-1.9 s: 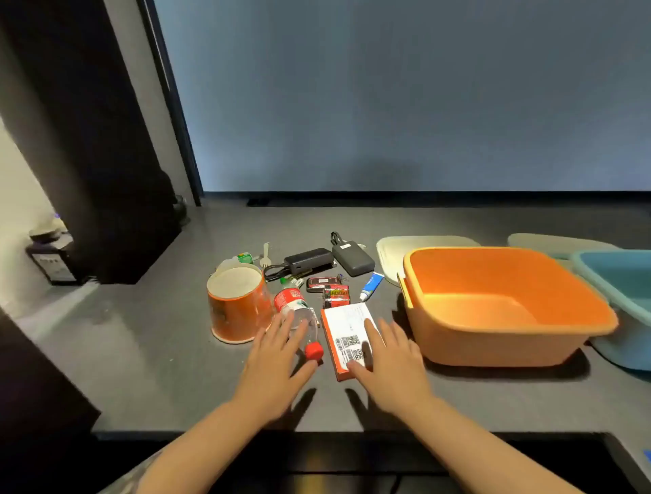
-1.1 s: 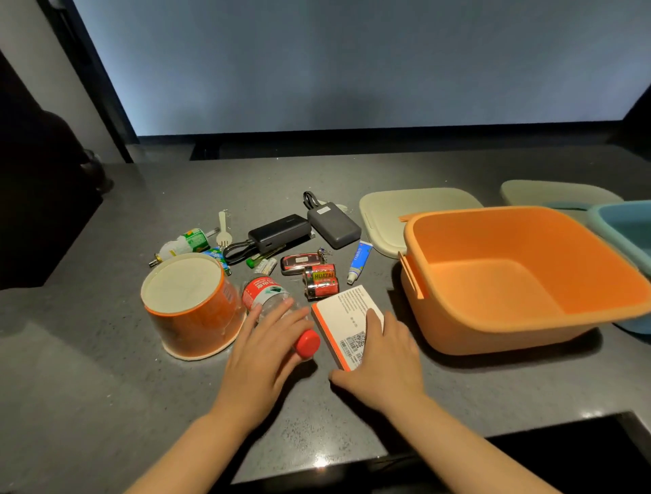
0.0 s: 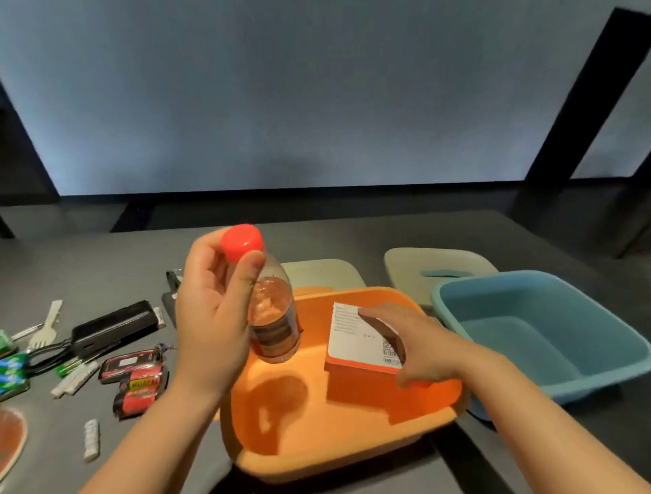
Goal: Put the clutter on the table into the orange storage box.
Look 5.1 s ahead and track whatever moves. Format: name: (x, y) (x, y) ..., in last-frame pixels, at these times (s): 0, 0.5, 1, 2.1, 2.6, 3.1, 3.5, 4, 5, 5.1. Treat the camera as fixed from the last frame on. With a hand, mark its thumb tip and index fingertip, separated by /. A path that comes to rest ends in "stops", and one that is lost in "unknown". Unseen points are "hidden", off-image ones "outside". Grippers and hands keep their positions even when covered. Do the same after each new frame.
clear plastic bottle with red cap: (267, 303) (287, 337) (280, 336) (311, 298) (341, 316) (336, 336) (336, 336) hidden hidden hidden
white and orange carton: (366, 339) (348, 366) (343, 365) (336, 371) stops
red battery pack: (141, 392) (141, 392) (141, 392) (141, 392) (141, 392) (141, 392) (141, 392) (141, 392) (108, 408) (109, 408)
left hand: (255, 253)/(252, 235) (299, 310)/(294, 293) (289, 311)/(286, 295) (281, 284)/(275, 267) (306, 311)/(295, 278) (258, 324)/(261, 303) (259, 324)/(262, 304) (148, 368)/(155, 348) (113, 420)/(90, 394) (118, 418)/(91, 393)
right hand: (395, 383)/(358, 307) (379, 388)/(336, 328) (372, 388)/(335, 337) (352, 364)/(336, 294) (340, 348)/(343, 313) (349, 361)/(335, 316) (352, 344)/(344, 321) (212, 341)/(200, 315) (158, 357)/(91, 365) (160, 359)/(89, 363)

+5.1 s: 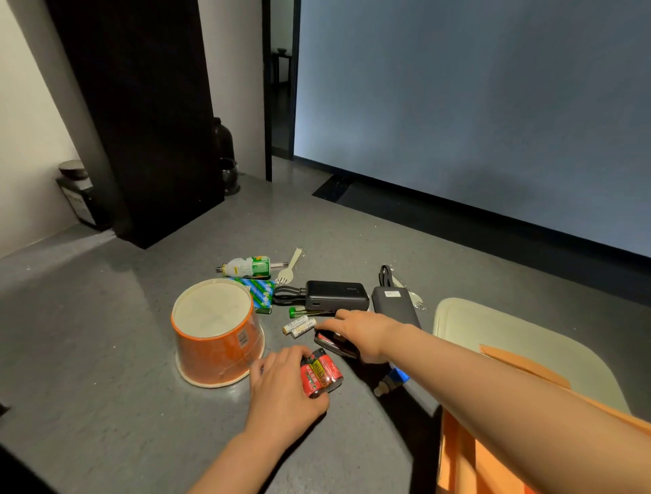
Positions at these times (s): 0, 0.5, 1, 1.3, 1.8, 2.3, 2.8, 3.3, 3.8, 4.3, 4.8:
red battery pack: (320, 373) (321, 371) (397, 336) (554, 417) (525, 468) (516, 466) (484, 451) (484, 451) (484, 451) hidden hidden
black and red car key fob: (336, 343) (345, 353) (492, 342) outside outside outside (495, 444) (498, 446) (513, 453) hidden hidden
orange instant noodle cup: (217, 332) (217, 332) (217, 332) (217, 332) (217, 332) (217, 332) (217, 332) (217, 332) (217, 332) (217, 332) (231, 343)
left hand: (328, 390)/(315, 352) (343, 388)/(318, 348) (422, 375)/(406, 312) (589, 480)/(574, 395) outside/(521, 445) (554, 465)/(544, 421) (490, 405)/(490, 385) (486, 401)/(488, 386) (449, 380)/(451, 364) (233, 327)/(221, 300) (253, 324)/(233, 282)
right hand: (364, 351)/(315, 320) (352, 382)/(334, 325) (501, 393)/(476, 306) outside outside/(629, 460) outside/(598, 442) (489, 489)/(490, 405) (501, 485)/(487, 406) (505, 443)/(500, 386) (359, 324)/(354, 300) (328, 321)/(320, 280)

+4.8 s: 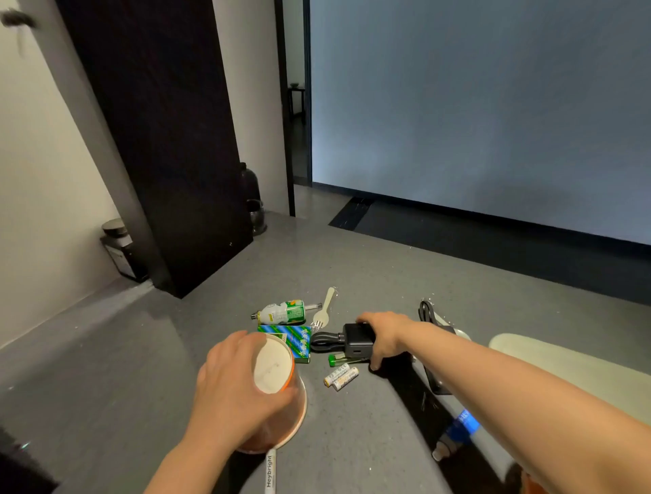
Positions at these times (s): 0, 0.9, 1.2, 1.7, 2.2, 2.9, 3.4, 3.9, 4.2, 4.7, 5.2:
orange instant noodle cup: (269, 392) (546, 390) outside outside outside outside outside outside outside outside outside
thick black power bank: (366, 340) outside outside outside outside outside outside stops
left hand: (297, 386)/(272, 339) outside/(625, 319) outside outside outside outside outside outside outside outside/(612, 485) outside/(599, 485)
right hand: (371, 369)/(357, 322) outside outside outside outside outside outside outside outside outside outside

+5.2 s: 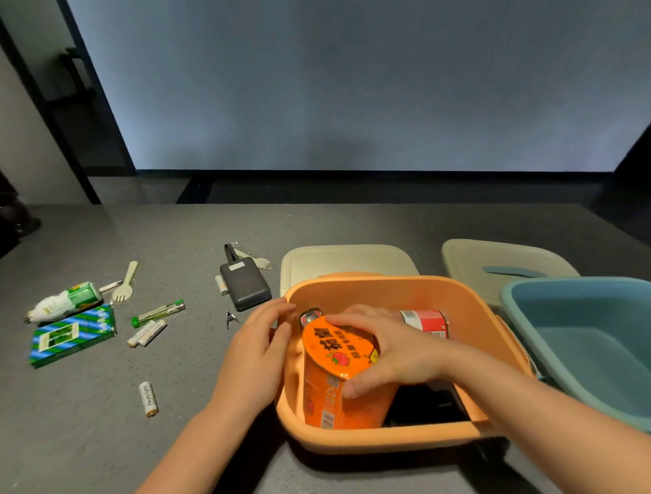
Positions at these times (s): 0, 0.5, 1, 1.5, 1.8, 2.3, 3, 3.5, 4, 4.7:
orange instant noodle cup: (344, 372) (327, 372) (335, 367) (332, 368) (335, 368) (342, 361) stops
gray power bank with white label: (245, 282) (245, 282) (245, 282) (245, 282) (245, 282) (245, 282) (237, 277) (363, 247) (444, 366) (429, 395)
left hand: (286, 323)/(299, 307) (283, 317)/(299, 301) (302, 326)/(308, 308) (299, 325)/(308, 308) (291, 321)/(297, 303) (172, 341)/(176, 320) (161, 293)/(167, 279) (287, 294)/(297, 277) (354, 339)/(357, 317) (341, 324)/(345, 310)
right hand: (340, 394)/(321, 315) (320, 412)/(305, 322) (338, 390)/(348, 306) (337, 394)/(345, 308) (343, 362)/(341, 306) (239, 299)/(249, 269) (220, 290)/(246, 276) (342, 264)/(367, 226) (471, 398)/(426, 332) (445, 419)/(399, 362)

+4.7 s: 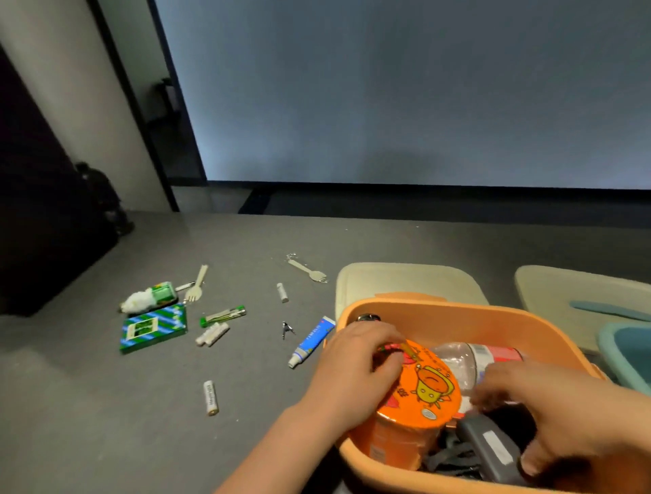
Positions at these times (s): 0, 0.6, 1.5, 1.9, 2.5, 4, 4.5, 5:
white AA battery: (211, 397) (214, 396) (180, 373) (181, 375) (193, 344) hidden hidden hidden
pair of white batteries: (213, 334) (213, 334) (204, 332) (209, 336) (223, 311) (500, 393) hidden hidden
left hand: (401, 351)/(406, 335) (223, 411)/(222, 362) (180, 383)/(181, 352) (179, 385)/(180, 354) (193, 361)/(191, 328) (442, 328)/(451, 311) (263, 342)/(268, 327) (161, 341)/(165, 317)
right hand: (522, 479)/(464, 400) (220, 324)/(225, 311) (180, 337)/(210, 318) (185, 345)/(212, 322) (198, 320)/(224, 295) (471, 399)/(500, 387) (356, 311)/(365, 301) (202, 331)/(216, 307)

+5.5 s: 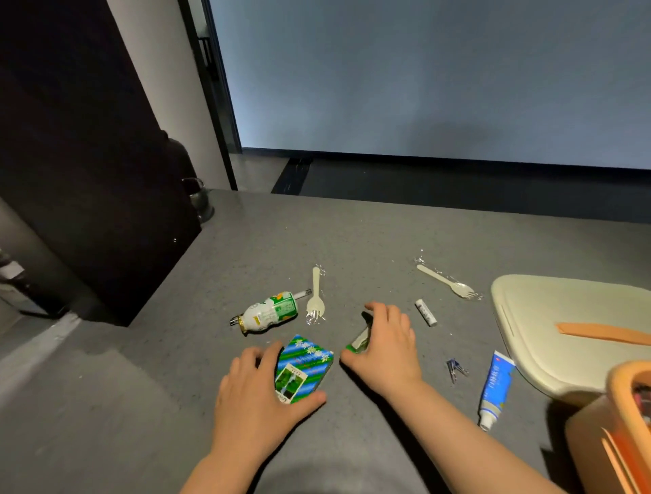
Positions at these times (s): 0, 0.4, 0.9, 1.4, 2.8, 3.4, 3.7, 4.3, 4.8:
green and blue striped box: (300, 371) (321, 393) (445, 364) outside hidden outside stops
slim clear green case: (359, 340) (378, 355) (586, 415) outside hidden hidden hidden hidden hidden
blue ointment tube: (495, 388) (495, 388) (495, 388) (495, 388) (495, 388) (495, 382) (489, 381) (477, 373) (472, 371)
small metal binder clip: (456, 369) (456, 369) (456, 369) (456, 369) (456, 369) (455, 367) (434, 353) hidden hidden
small white battery: (425, 312) (425, 312) (425, 312) (425, 312) (425, 312) (425, 312) (425, 312) (429, 314) (417, 322)
left hand: (327, 396)/(286, 335) (321, 452)/(332, 335) (520, 451)/(456, 320) outside (439, 401)/(445, 384) (457, 373)/(469, 351) (454, 359)/(451, 344) (453, 317)/(432, 285) (427, 330)/(424, 307)
right hand: (342, 349)/(363, 308) (363, 382)/(376, 323) (556, 468)/(601, 340) outside outside (476, 381)/(492, 344) (472, 380)/(497, 351) (480, 385)/(495, 346) (483, 384)/(495, 341)

